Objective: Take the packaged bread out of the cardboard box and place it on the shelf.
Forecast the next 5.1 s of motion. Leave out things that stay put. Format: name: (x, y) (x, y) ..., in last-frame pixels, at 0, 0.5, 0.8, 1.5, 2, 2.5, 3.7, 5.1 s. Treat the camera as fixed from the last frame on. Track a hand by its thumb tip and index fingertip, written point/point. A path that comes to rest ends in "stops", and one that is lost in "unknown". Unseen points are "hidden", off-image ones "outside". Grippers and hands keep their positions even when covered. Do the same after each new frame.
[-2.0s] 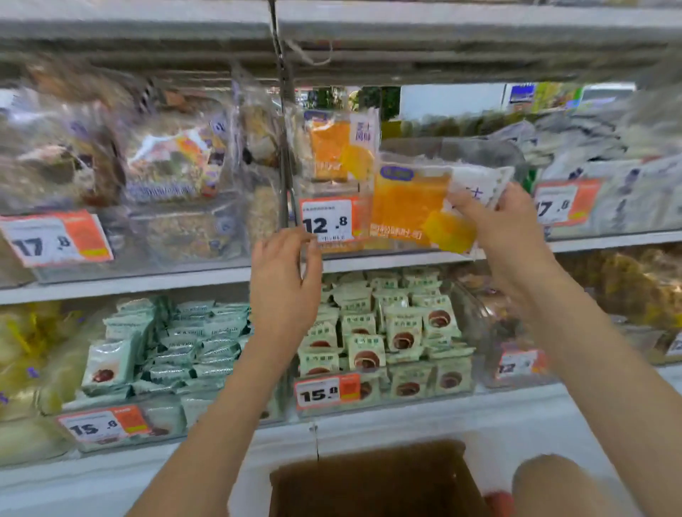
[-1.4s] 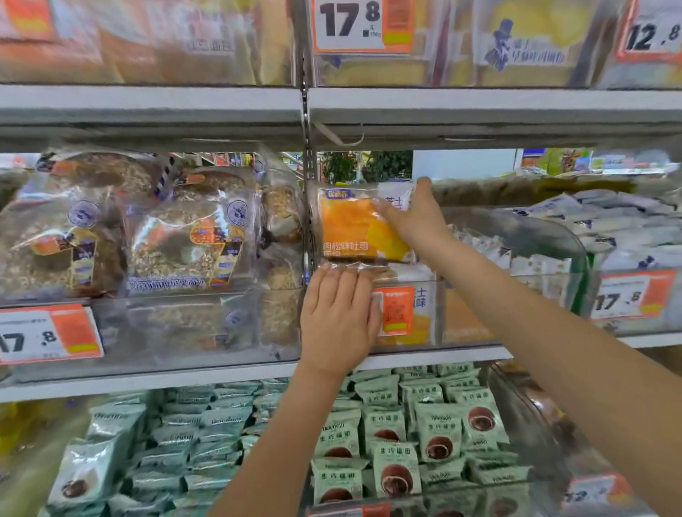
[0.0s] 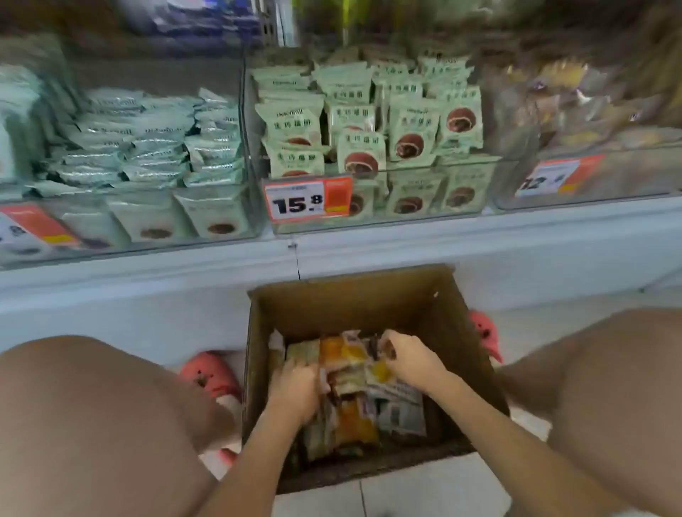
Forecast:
orange cheese toast packet: (388, 373) (387, 366) (389, 371) (347, 379) (352, 370) (358, 309) outside outside
left hand: (320, 378)/(318, 361) (317, 423)/(316, 408) (319, 418)/(319, 411) (320, 365)/(320, 364) (302, 341)/(320, 355) (290, 286)/(312, 306) outside outside
right hand: (383, 353)/(378, 348) (384, 403)/(387, 350) (396, 393)/(383, 356) (384, 376)/(370, 330) (401, 345)/(393, 356) (421, 276)/(410, 290) outside outside

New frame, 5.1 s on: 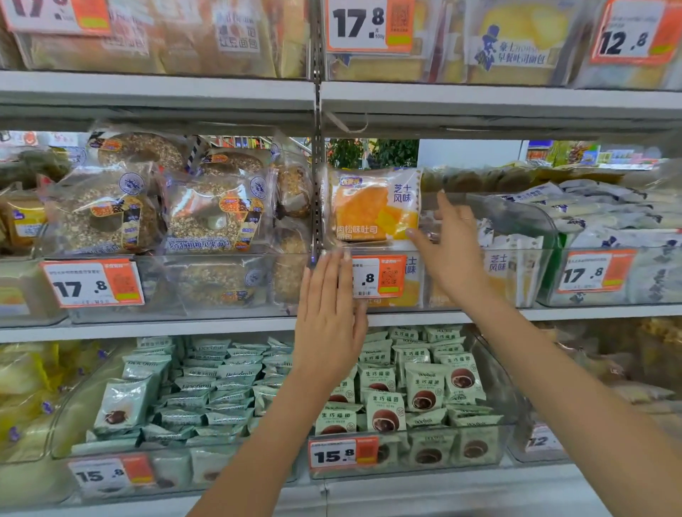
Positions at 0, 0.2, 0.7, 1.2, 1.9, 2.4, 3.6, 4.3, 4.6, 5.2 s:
orange cheese toast packet: outside outside outside outside outside outside outside outside (388, 418) (378, 209)
left hand: (360, 298)/(344, 256) (390, 426)/(392, 399) outside outside outside outside outside outside (318, 355)/(350, 347) (351, 207)/(337, 165)
right hand: (406, 228)/(439, 189) (420, 352)/(422, 332) outside outside outside outside outside outside (410, 408)/(413, 393) (394, 195)/(417, 190)

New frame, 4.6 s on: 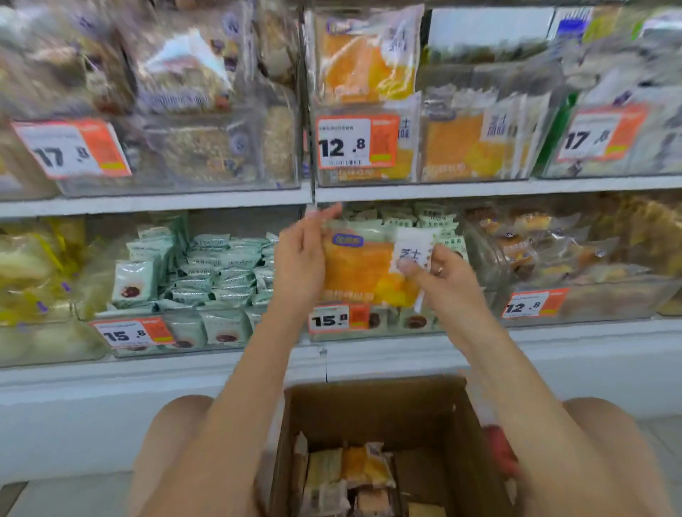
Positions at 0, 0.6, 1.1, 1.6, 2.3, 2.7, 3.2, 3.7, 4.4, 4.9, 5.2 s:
orange cheese toast packet: (375, 265) (370, 61) (375, 55) hidden hidden hidden hidden hidden (362, 65) stops
orange cheese toast packet: (426, 511) (426, 511) (426, 511) (426, 511) outside outside (391, 457) (407, 443) (501, 88) (446, 20) (430, 61)
left hand: (308, 210)/(339, 207) (339, 56)/outside (339, 75)/(335, 15) (380, 416)/(391, 405) outside (372, 501)/(370, 514) (387, 479)/(384, 462) (379, 430)/(385, 434) (381, 116)/(380, 98) (405, 95)/(400, 64) (404, 96)/(400, 63)
right hand: (396, 260)/(400, 247) (389, 39)/(416, 37) (388, 67)/(429, 39) (431, 418)/(433, 405) outside/(422, 493) outside/(419, 497) (417, 463)/(403, 444) (450, 411)/(439, 419) (524, 84)/(523, 81) outside (429, 43)/(431, 41)

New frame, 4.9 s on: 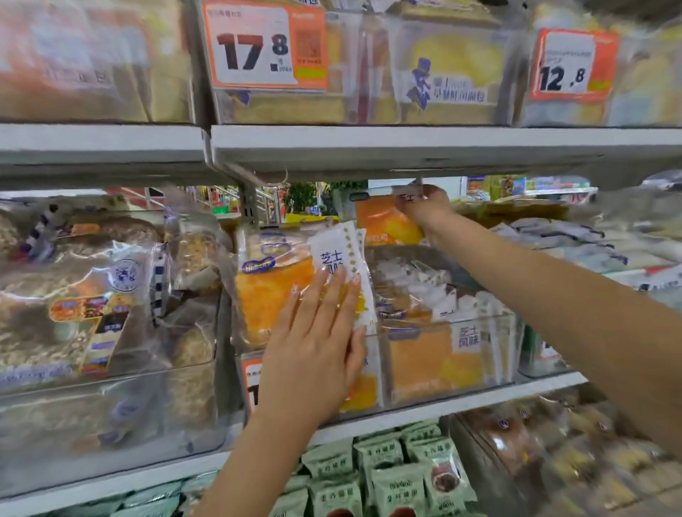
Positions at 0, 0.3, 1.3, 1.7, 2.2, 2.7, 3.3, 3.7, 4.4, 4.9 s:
orange cheese toast packet: (386, 217) (376, 243) (383, 275) hidden hidden hidden hidden hidden hidden hidden
left hand: (356, 319)/(346, 279) (355, 320)/(346, 278) (365, 411)/(360, 351) outside outside outside outside outside outside outside
right hand: (393, 197)/(403, 195) (372, 228)/(374, 224) (441, 293)/(432, 268) outside outside outside outside outside outside outside

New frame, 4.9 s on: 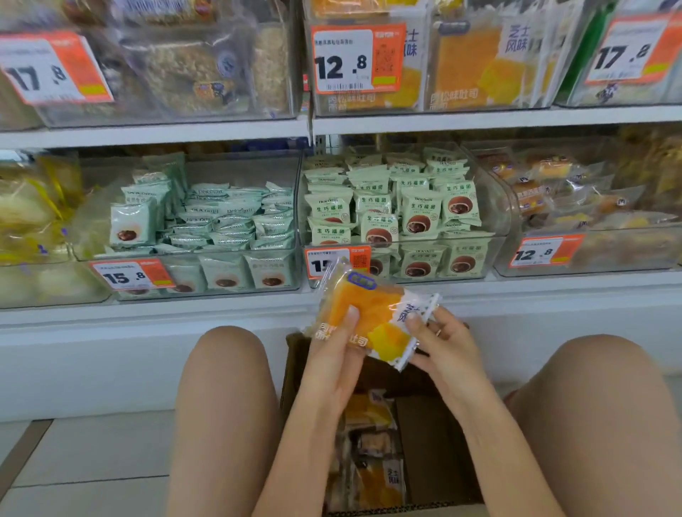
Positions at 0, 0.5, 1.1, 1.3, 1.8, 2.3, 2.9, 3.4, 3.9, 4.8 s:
orange cheese toast packet: (373, 314) outside outside outside outside stops
orange cheese toast packet: (377, 483) (377, 483) (377, 483) (377, 483) (377, 483) (377, 483) (377, 483) (355, 443) (375, 406) (341, 389)
left hand: (362, 302)/(358, 284) outside (408, 6)/outside (409, 7)/outside (413, 27)/outside (352, 402)/(354, 393) (318, 469)/(319, 467) (327, 458)/(327, 459) (343, 410)/(346, 404) (345, 416)/(354, 387)
right hand: (404, 314)/(400, 300) outside outside outside outside (402, 380)/(399, 364) (361, 511)/(352, 448) (343, 468)/(359, 422) (394, 382)/(377, 379) (383, 381)/(384, 365)

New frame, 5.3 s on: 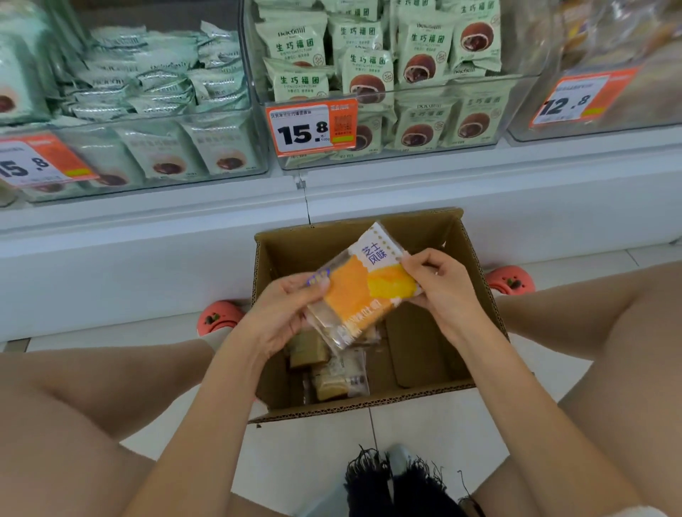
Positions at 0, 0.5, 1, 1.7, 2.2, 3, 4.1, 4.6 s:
orange cheese toast packet: (360, 286) outside outside outside hidden hidden hidden hidden
orange cheese toast packet: (355, 299) (355, 299) (355, 299) (355, 299) (355, 299) (349, 305) (370, 302) (374, 284)
left hand: (334, 286)/(338, 280) outside outside outside (378, 228)/(386, 219) (320, 341)/(319, 333) (307, 265)/(345, 276) (302, 231)/(337, 261)
right hand: (400, 257)/(402, 268) outside outside outside (420, 146)/(419, 126) (368, 300)/(370, 313) (421, 264)/(414, 279) (431, 249)/(415, 267)

